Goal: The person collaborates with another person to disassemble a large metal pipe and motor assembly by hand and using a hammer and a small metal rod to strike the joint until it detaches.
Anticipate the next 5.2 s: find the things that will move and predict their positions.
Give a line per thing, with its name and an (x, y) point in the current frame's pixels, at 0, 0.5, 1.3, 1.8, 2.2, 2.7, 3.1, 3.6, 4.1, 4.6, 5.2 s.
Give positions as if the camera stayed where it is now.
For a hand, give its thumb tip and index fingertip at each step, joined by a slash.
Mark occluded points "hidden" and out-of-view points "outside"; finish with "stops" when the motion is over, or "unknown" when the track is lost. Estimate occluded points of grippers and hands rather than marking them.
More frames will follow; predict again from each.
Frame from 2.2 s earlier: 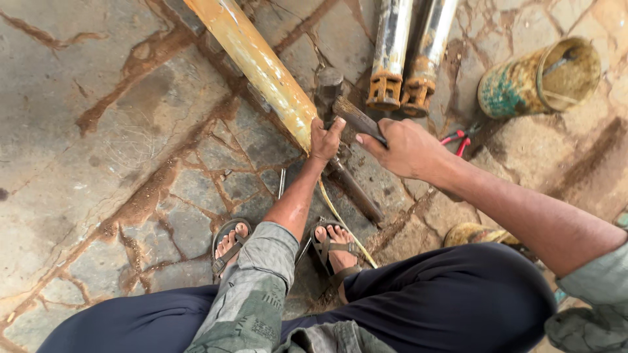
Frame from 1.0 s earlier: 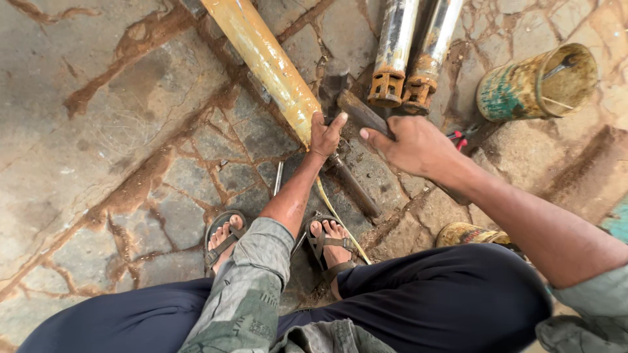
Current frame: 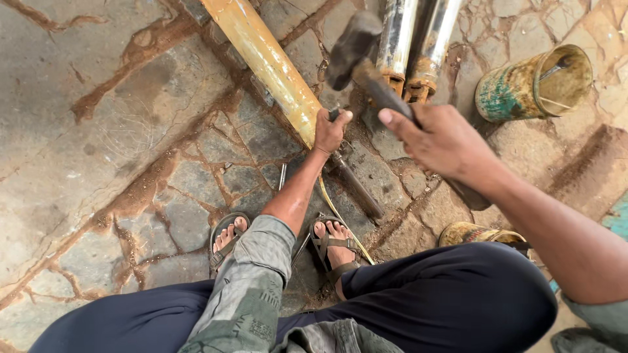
dark-handled sledge hammer: (383, 93) (375, 75) (380, 87) (440, 85) (392, 110) (365, 106) (560, 4) (400, 106) (488, 103) (401, 96) (475, 112)
left hand: (350, 113)/(347, 127) (349, 116)/(342, 128) (349, 116)/(340, 130) (348, 120)/(340, 135) (343, 118)/(339, 129) (347, 118)/(340, 130) (350, 124)/(341, 137) (346, 119)/(338, 131) (344, 125)/(336, 138) (340, 118)/(335, 126) (342, 125)/(337, 135)
right hand: (387, 117)/(410, 146) (396, 107)/(406, 134) (387, 114)/(407, 142) (404, 114)/(415, 102) (389, 147)/(411, 160) (368, 130)/(392, 155) (397, 116)/(408, 137) (407, 130)/(433, 163) (416, 110)/(422, 115) (405, 124)/(425, 152) (377, 108)/(395, 136)

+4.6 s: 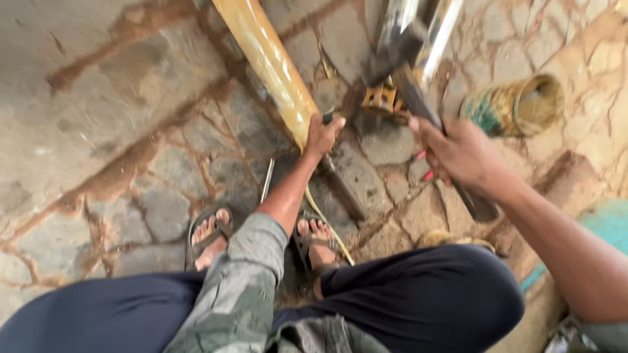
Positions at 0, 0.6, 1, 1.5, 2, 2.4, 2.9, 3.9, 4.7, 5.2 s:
dark-handled sledge hammer: (416, 100) (489, 122) (395, 150) (360, 113) (388, 125) (366, 99) (391, 60) (423, 144) (409, 211) (403, 197)
small dark metal chisel: (327, 119) (326, 122) (324, 122) (327, 122) (328, 119) (323, 117) (323, 116) (294, 125) (315, 200) (308, 184)
rusty brown-handled hammer: (342, 191) (342, 191) (342, 191) (342, 191) (342, 191) (342, 191) (342, 191) (342, 191) (358, 185) (377, 204)
left hand: (342, 116)/(337, 124) (345, 123)/(338, 133) (346, 119)/(340, 126) (345, 119)/(336, 134) (341, 114)/(334, 125) (341, 115)/(337, 127) (343, 114)/(340, 126) (301, 113)/(299, 121) (300, 193)/(292, 188) (310, 168)/(308, 170)
right hand: (418, 127)/(433, 156) (395, 109)/(407, 138) (397, 168)/(429, 193) (374, 131)/(390, 159) (382, 163)/(394, 163) (370, 121)/(385, 141) (375, 67)/(374, 104) (421, 168)/(437, 180) (369, 211)/(375, 200) (398, 206)/(409, 195)

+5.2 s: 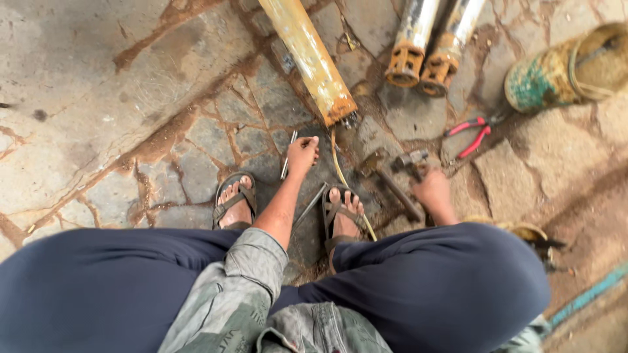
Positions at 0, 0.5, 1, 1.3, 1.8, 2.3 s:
large rusty yellow motor pipe: (307, 54) (294, 46) (306, 52) (306, 52) (292, 37) (287, 30)
short shiny metal rod: (289, 155) (289, 147) (290, 138) (305, 157) (299, 165) hidden
thin yellow cable: (342, 181) (342, 181) (340, 163) (366, 148) (346, 175) (346, 175)
left hand: (316, 139)/(316, 142) (309, 84)/(292, 87) (290, 140)/(277, 134) (299, 166)/(296, 161) (307, 99)/(295, 105) (319, 56)/(300, 77)
right hand: (410, 179)/(422, 167) (335, 128)/(351, 98) (336, 162)/(342, 161) (365, 148)/(370, 148) (332, 120)/(352, 87) (333, 122)/(349, 87)

